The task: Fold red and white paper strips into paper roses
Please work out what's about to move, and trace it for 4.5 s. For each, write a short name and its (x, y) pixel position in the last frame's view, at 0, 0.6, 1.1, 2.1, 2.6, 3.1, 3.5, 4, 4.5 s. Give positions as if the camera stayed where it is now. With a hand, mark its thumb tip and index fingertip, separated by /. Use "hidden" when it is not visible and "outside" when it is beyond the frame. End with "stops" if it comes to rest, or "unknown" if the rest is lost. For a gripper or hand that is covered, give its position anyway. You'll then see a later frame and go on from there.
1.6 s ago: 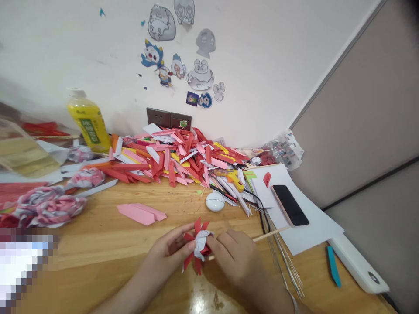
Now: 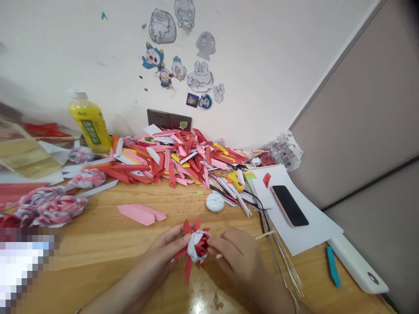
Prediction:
red and white paper rose: (197, 246) (200, 255) (199, 254) (199, 250) stops
wooden stick: (246, 242) (244, 245) (250, 247) (246, 242) (245, 248) (248, 253) stops
left hand: (199, 233)/(203, 228) (201, 240)/(205, 239) (201, 238)/(206, 238) (201, 237)/(204, 236) (202, 239)/(205, 237) (202, 241)/(204, 238) (203, 237)/(205, 235) (203, 240)/(205, 238) (205, 243)/(203, 242)
right hand: (217, 249)/(209, 247) (212, 255)/(206, 264) (212, 257)/(208, 256) (210, 251)/(208, 256) (211, 246)/(208, 262) (205, 258)/(207, 264) (208, 257)/(203, 264) (208, 254)/(204, 268) (212, 248)/(210, 263)

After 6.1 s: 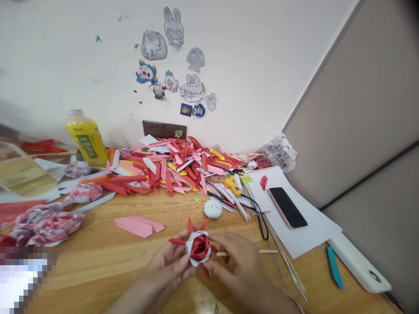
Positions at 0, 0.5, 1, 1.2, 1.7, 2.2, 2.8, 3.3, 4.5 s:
red and white paper rose: (198, 248) (196, 255) (198, 259) (200, 262) (203, 271) (202, 275) (202, 272) (203, 266) (202, 265)
left hand: (190, 253)/(196, 232) (187, 258)/(198, 242) (195, 271)/(198, 247) (200, 278)/(198, 252) (199, 290)/(203, 255) (200, 294)/(204, 261) (199, 286)/(203, 255) (202, 281)/(205, 251) (200, 278)/(201, 250)
right hand: (204, 263)/(202, 244) (201, 285)/(200, 246) (213, 272)/(210, 250) (212, 256)/(210, 255) (213, 258)/(215, 265) (219, 266)/(214, 270) (220, 260)/(212, 259) (215, 251)/(215, 260) (221, 255)/(214, 258)

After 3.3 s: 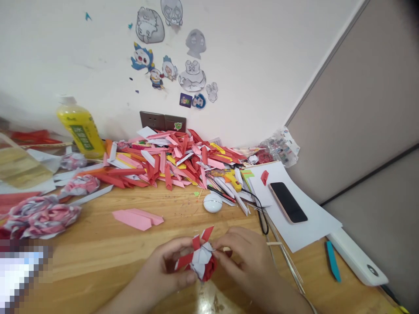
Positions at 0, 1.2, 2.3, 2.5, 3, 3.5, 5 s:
red and white paper rose: (202, 260) (201, 259) (201, 258) (201, 258) (202, 259) (200, 258) (188, 246)
left hand: (200, 275)/(205, 245) (199, 272)/(200, 244) (202, 252)/(211, 243) (202, 254)/(212, 248) (201, 253)/(211, 248) (201, 254)/(211, 253) (179, 248)/(187, 233)
right hand: (215, 246)/(214, 254) (221, 250)/(213, 252) (213, 253)/(210, 259) (214, 254)/(209, 262) (213, 251)/(213, 259) (214, 253)/(208, 254) (214, 243)/(211, 244)

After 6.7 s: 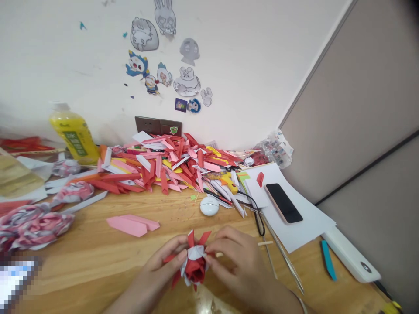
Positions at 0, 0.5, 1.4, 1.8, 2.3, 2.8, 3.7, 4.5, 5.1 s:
red and white paper rose: (194, 263) (195, 257) (196, 256) (196, 259) (194, 267) (195, 272) (195, 271) (197, 275) (197, 283)
left hand: (191, 249)/(198, 242) (194, 253)/(198, 243) (194, 251)/(199, 244) (195, 252)/(200, 244) (198, 255)/(198, 255) (201, 260)/(200, 258) (198, 260)/(200, 256) (203, 263)/(205, 265) (204, 271)/(205, 273)
right hand: (209, 252)/(205, 255) (210, 249)/(206, 259) (211, 250)/(204, 252) (211, 251)/(201, 254) (204, 261)/(204, 262) (201, 265)/(205, 266) (203, 269)/(200, 264) (202, 268)/(200, 270) (196, 275)/(201, 271)

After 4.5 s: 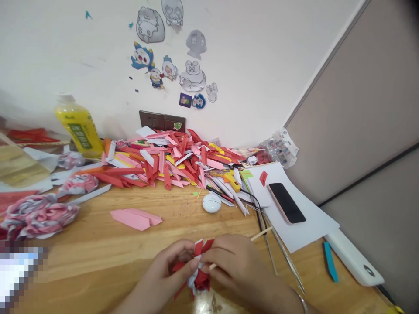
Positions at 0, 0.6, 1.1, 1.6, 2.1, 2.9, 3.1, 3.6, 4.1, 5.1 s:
red and white paper rose: (200, 270) (199, 278) (196, 260) (198, 255) (198, 258) (200, 263) stops
left hand: (206, 259)/(207, 261) (207, 267)/(207, 268) (193, 247)/(194, 246) (193, 255)/(189, 255) (194, 260)/(188, 260) (194, 262)/(189, 261) (194, 262)/(189, 260) (193, 264)/(187, 264) (193, 261)/(186, 262) (193, 265)/(187, 264)
right hand: (204, 263)/(202, 265) (199, 270)/(203, 266) (209, 252)/(208, 254) (208, 244)/(208, 249) (212, 247)/(203, 253) (210, 249)/(205, 255) (210, 251)/(206, 260) (208, 251)/(208, 257) (205, 249)/(207, 258) (209, 249)/(203, 255)

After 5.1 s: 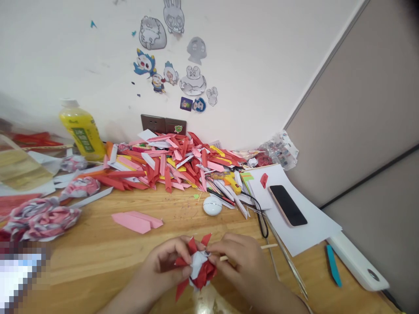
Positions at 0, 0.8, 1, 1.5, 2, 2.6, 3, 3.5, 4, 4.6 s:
red and white paper rose: (200, 267) (194, 253) (194, 254) (198, 248) (199, 260) (201, 255) (201, 255) (201, 254) (200, 255) (201, 258)
wooden stick: (249, 251) (251, 246) (249, 249) (255, 238) (251, 239) (247, 246) (250, 244) (251, 247) (251, 245) (246, 247)
left hand: (194, 269)/(188, 268) (187, 254)/(182, 250) (185, 252)/(181, 248) (179, 240)/(184, 221) (196, 248)/(200, 244) (200, 253)/(200, 249) (202, 256)/(202, 252) (203, 258)/(203, 253) (201, 253)/(200, 250) (201, 255)/(201, 251)
right hand: (210, 252)/(204, 258) (214, 249)/(211, 252) (209, 251)/(206, 253) (217, 233)/(218, 243) (221, 237)/(210, 234) (214, 253)/(208, 255) (213, 252)/(209, 253) (211, 255)/(205, 255) (215, 249)/(210, 255) (212, 248)/(210, 257)

